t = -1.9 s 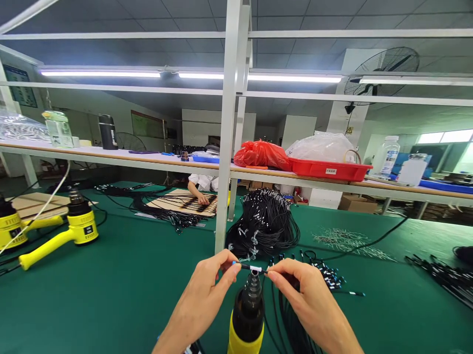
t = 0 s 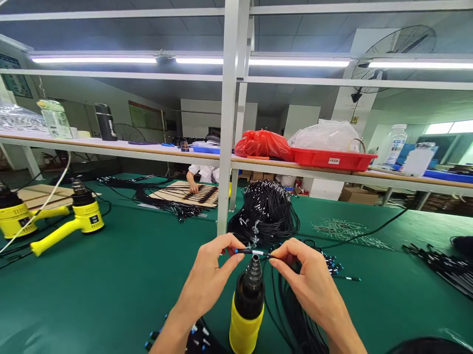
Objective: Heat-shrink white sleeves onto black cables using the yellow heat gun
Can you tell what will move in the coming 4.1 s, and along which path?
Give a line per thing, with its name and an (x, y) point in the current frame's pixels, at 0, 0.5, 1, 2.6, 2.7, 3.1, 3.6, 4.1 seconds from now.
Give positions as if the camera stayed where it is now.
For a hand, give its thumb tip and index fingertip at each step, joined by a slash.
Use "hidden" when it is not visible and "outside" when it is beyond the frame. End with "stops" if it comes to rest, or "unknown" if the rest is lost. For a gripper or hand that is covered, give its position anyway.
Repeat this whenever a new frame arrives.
black cable with white sleeve: (258, 253) (315, 247) hidden hidden hidden hidden hidden hidden
black cable with white sleeve: hidden hidden hidden (268, 336) (270, 329) (265, 281) (259, 257) (257, 254)
left hand: (243, 250)/(244, 257) (214, 278)/(215, 283) (203, 349)/(213, 335) (262, 320)/(251, 344) (265, 313)/(256, 339) (248, 283)/(238, 294) (244, 245)/(234, 270) (245, 249)/(238, 264)
right hand: (274, 256)/(273, 266) (316, 259)/(309, 266) (315, 275)/(313, 277) unknown

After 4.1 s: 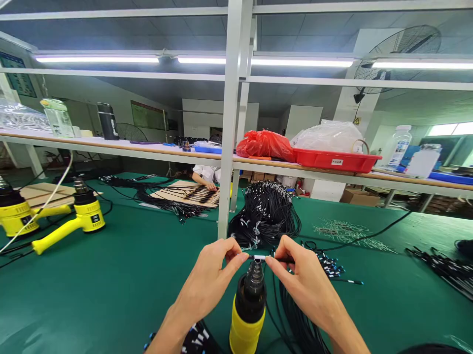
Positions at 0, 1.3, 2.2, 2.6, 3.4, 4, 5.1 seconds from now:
black cable with white sleeve: (259, 257) (258, 257) (266, 248) hidden hidden hidden hidden
black cable with white sleeve: hidden hidden hidden hidden (256, 315) (262, 264) (259, 255)
left hand: (247, 251)/(239, 267) (243, 244)/(238, 269) (238, 247)/(241, 252) outside/(203, 348) (252, 316)/(241, 334) (245, 255)/(236, 279) (244, 247)/(241, 256)
right hand: (267, 255)/(279, 267) (273, 258)/(271, 272) (277, 254)/(282, 273) unknown

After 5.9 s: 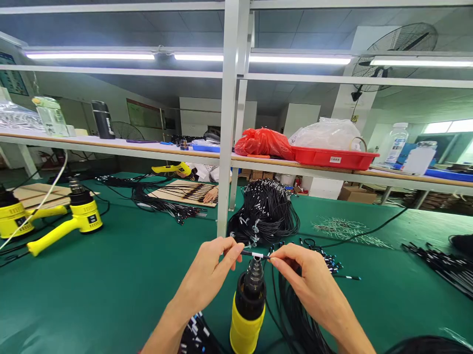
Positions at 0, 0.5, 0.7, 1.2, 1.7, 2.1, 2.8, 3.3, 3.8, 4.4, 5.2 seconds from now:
black cable with white sleeve: (258, 255) (256, 257) (258, 253) (326, 269) hidden hidden hidden hidden hidden hidden hidden
black cable with white sleeve: hidden hidden hidden hidden (196, 338) (196, 345) (267, 299) (261, 264) (260, 255) stops
left hand: (243, 243)/(238, 267) (241, 240)/(233, 267) (243, 244)/(242, 258) (198, 321)/(206, 317) (192, 348)/(196, 344) (188, 342)/outside (246, 299)/(248, 311) (242, 250)/(234, 278) (246, 247)/(240, 264) stops
right hand: (273, 255)/(269, 269) (272, 257)/(272, 278) (272, 256)/(273, 273) (326, 268)/(325, 275) (318, 268)/(316, 268) (325, 270)/(319, 262) (278, 295)/(288, 315) (270, 260)/(281, 276) (269, 253)/(278, 268) (273, 256)/(272, 271) (274, 258)/(272, 267)

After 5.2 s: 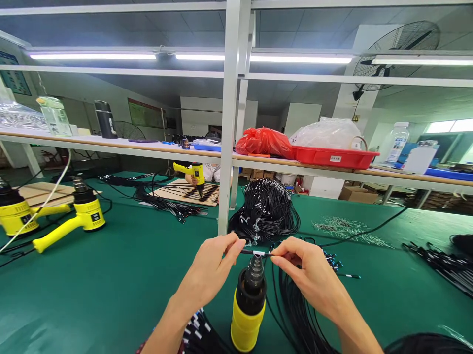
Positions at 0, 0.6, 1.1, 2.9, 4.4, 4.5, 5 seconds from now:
black cable with white sleeve: hidden hidden hidden (261, 342) (259, 251) stops
left hand: (245, 240)/(239, 263) (243, 242)/(239, 253) (243, 242)/(241, 251) (248, 348)/outside (247, 244)/(238, 263) (247, 244)/(239, 261) (244, 239)/(238, 265)
right hand: (274, 254)/(272, 263) (271, 255)/(273, 264) (271, 253)/(275, 265) outside/(267, 321) (267, 250)/(284, 261) (267, 250)/(284, 261) (274, 250)/(275, 265)

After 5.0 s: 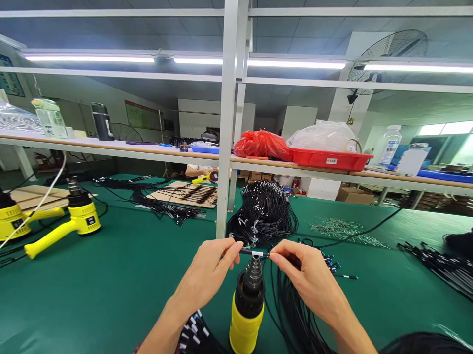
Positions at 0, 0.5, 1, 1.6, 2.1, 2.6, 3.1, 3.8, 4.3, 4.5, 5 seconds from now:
black cable with white sleeve: (258, 254) (257, 252) (257, 251) (257, 252) (315, 257) hidden hidden hidden hidden hidden hidden
black cable with white sleeve: hidden hidden hidden hidden hidden hidden hidden (258, 276) (258, 256) (258, 254) (258, 252)
left hand: (242, 241)/(236, 267) (243, 246)/(237, 265) (243, 248)/(241, 255) (243, 248)/(242, 255) (236, 315)/(229, 325) unknown
right hand: (272, 251)/(273, 267) (273, 253)/(270, 265) (271, 254)/(271, 264) (271, 253)/(275, 268) (318, 250)/(313, 259) (328, 272)/(326, 272) (309, 299)/(299, 287) (278, 272)/(295, 291) (267, 253)/(286, 262) stops

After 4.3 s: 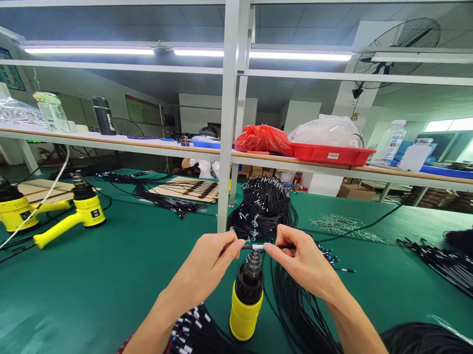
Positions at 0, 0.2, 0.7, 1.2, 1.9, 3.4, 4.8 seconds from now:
left hand: (244, 239)/(235, 262) (247, 238)/(238, 258) (247, 240)/(242, 250) (243, 233)/(237, 257) stops
right hand: (266, 243)/(285, 252) (266, 241)/(285, 251) (265, 242)/(282, 251) (269, 240)/(274, 254) (269, 240)/(271, 254) (271, 237)/(279, 260) (318, 249)/(314, 243)

